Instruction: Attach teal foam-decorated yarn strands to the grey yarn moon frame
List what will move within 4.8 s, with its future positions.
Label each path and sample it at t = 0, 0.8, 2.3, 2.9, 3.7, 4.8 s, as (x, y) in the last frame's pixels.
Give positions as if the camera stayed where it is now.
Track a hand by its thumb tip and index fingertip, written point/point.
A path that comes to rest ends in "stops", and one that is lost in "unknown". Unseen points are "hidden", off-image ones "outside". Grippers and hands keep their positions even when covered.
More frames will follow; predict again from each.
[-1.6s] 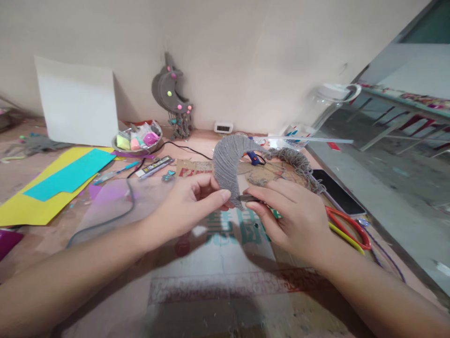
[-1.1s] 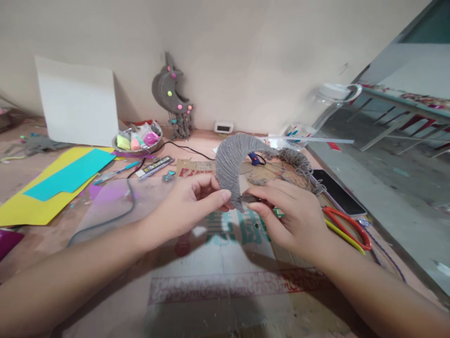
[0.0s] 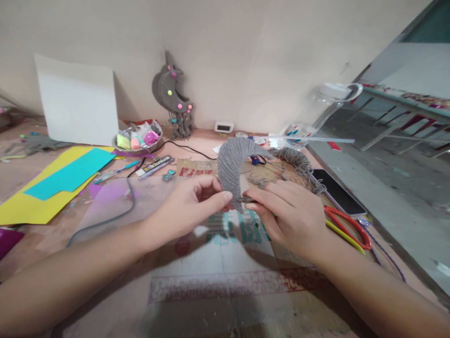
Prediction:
grey yarn-wrapped crescent moon: (230, 163) (228, 158) (228, 159) (238, 181) (216, 178) (222, 184)
small dark thread snips: (250, 200) (253, 199) (256, 200) (253, 210) (231, 199) (236, 197)
left hand: (234, 194)/(225, 204) (234, 193)/(226, 202) (233, 191)/(222, 202) (234, 205)/(228, 214) (217, 203)/(213, 207) (215, 202)/(218, 219)
right hand: (249, 203)/(246, 197) (249, 203)/(247, 196) (250, 202)/(246, 197) (236, 211)/(242, 218) (221, 200)/(225, 207) (224, 197)/(232, 204)

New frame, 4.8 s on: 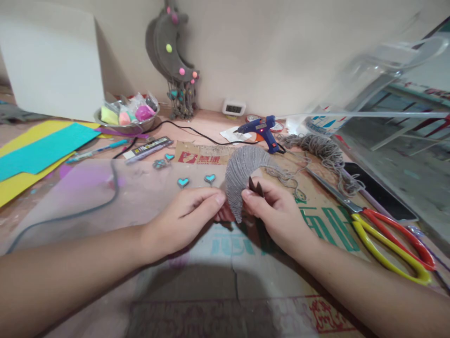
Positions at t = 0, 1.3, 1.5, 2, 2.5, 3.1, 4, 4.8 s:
grey yarn-wrapped crescent moon: (238, 171) (219, 163) (215, 163) stops
small dark thread snips: (257, 191) (252, 200) (246, 207) (238, 207) stops
left hand: (227, 197)/(231, 221) (230, 194)/(227, 201) (226, 189)/(222, 199) stops
right hand: (240, 191)/(250, 201) (242, 207)/(235, 195) (246, 213)/(236, 202) (240, 212)/(235, 203) stops

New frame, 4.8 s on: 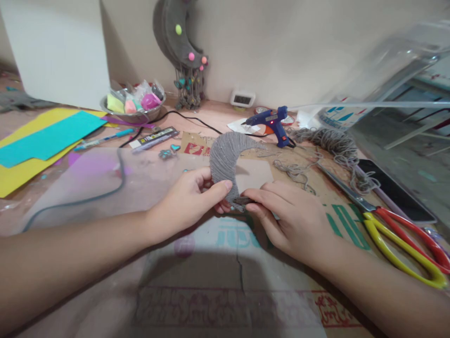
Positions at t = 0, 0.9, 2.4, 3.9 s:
right hand: (250, 205)/(244, 198) (249, 206)/(245, 199) (250, 204)/(245, 200) (240, 208)/(242, 198)

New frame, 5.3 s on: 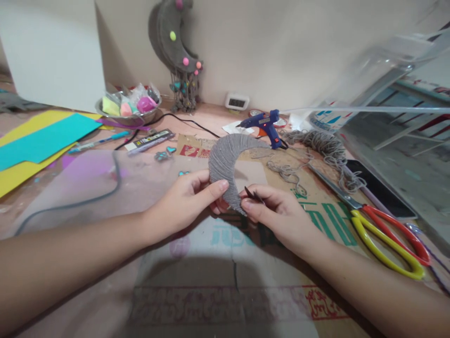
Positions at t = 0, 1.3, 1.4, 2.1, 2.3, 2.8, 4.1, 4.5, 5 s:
small dark thread snips: (255, 197) (254, 201) (254, 201) (260, 202) (260, 203) (259, 211) (258, 210) (263, 195) (245, 197)
left hand: (232, 183)/(229, 199) (240, 200)/(232, 204) (240, 200)/(230, 204) (236, 192)/(230, 204) (238, 198)/(231, 202) (237, 205)/(234, 206) (229, 206)/(234, 208) (229, 193)/(227, 204) (229, 192)/(227, 203)
right hand: (238, 202)/(237, 208) (238, 206)/(239, 211) (238, 206)/(239, 209) (239, 205)/(241, 208) (240, 206)/(240, 209) (238, 212)/(235, 213) (239, 213)/(233, 212) (251, 200)/(243, 185) (246, 202)/(241, 191)

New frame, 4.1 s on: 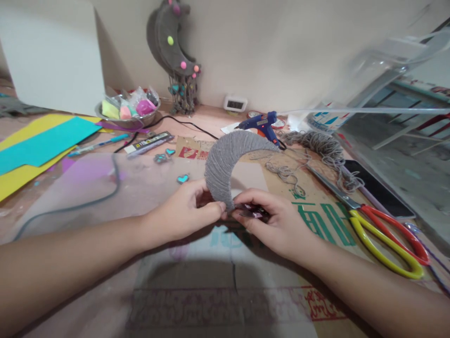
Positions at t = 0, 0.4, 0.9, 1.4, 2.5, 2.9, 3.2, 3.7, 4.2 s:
grey yarn-wrapped crescent moon: (220, 162) (217, 165) (216, 160) (217, 161) (217, 162) (219, 163) (225, 166) (229, 170) (233, 173)
small dark thread snips: (256, 211) (260, 196) (243, 198) (242, 199) (240, 200) (253, 192) (256, 197) (253, 203) (254, 199)
left hand: (227, 207)/(232, 209) (227, 195)/(225, 205) (227, 194)/(225, 204) (227, 195)/(224, 204) (228, 196)/(226, 201) (230, 198)/(228, 205) (234, 210)/(236, 211) (233, 204)/(244, 204) (237, 216)/(236, 213)
right hand: (238, 214)/(231, 214) (248, 201)/(240, 186) (245, 204)/(239, 193) (242, 205)/(236, 195) (241, 205)/(233, 196) (246, 195)/(240, 189) (236, 201)/(238, 205) (235, 203)/(239, 212) (236, 199)/(244, 207)

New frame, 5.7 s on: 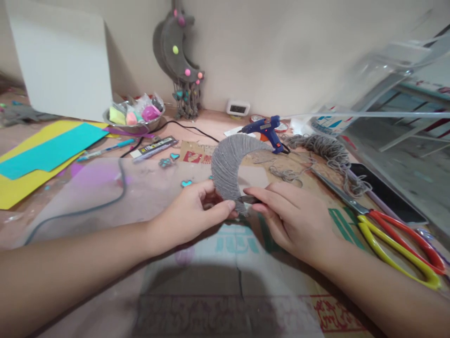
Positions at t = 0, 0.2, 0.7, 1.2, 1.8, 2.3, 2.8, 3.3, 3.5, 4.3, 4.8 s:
grey yarn-wrapped crescent moon: (226, 162) (225, 165) (223, 165) (224, 166) (225, 165) (226, 166) (228, 167) (238, 171) (236, 173) (231, 173) (234, 175)
small dark thread snips: (252, 200) (249, 201) (248, 200) (251, 200) (247, 202) (254, 200) (251, 201) (260, 207) (259, 207) (263, 198) (259, 204)
left hand: (237, 206)/(237, 199) (237, 206)/(235, 202) (236, 206)/(235, 201) (235, 205)/(233, 201) (236, 206)/(236, 204) (238, 208)/(240, 203) (236, 209)/(242, 204) (242, 213)/(244, 211) (241, 208)/(247, 211) (239, 209)/(249, 205) (240, 212)/(248, 211)
right hand: (254, 205)/(246, 194) (254, 205)/(247, 195) (252, 206)/(245, 196) (254, 204)/(246, 194) (251, 206)/(244, 197) (254, 204)/(244, 194) (252, 206)/(244, 196) (242, 209)/(248, 216) (241, 209)/(248, 217) (246, 203)/(242, 205) (242, 209)/(250, 217)

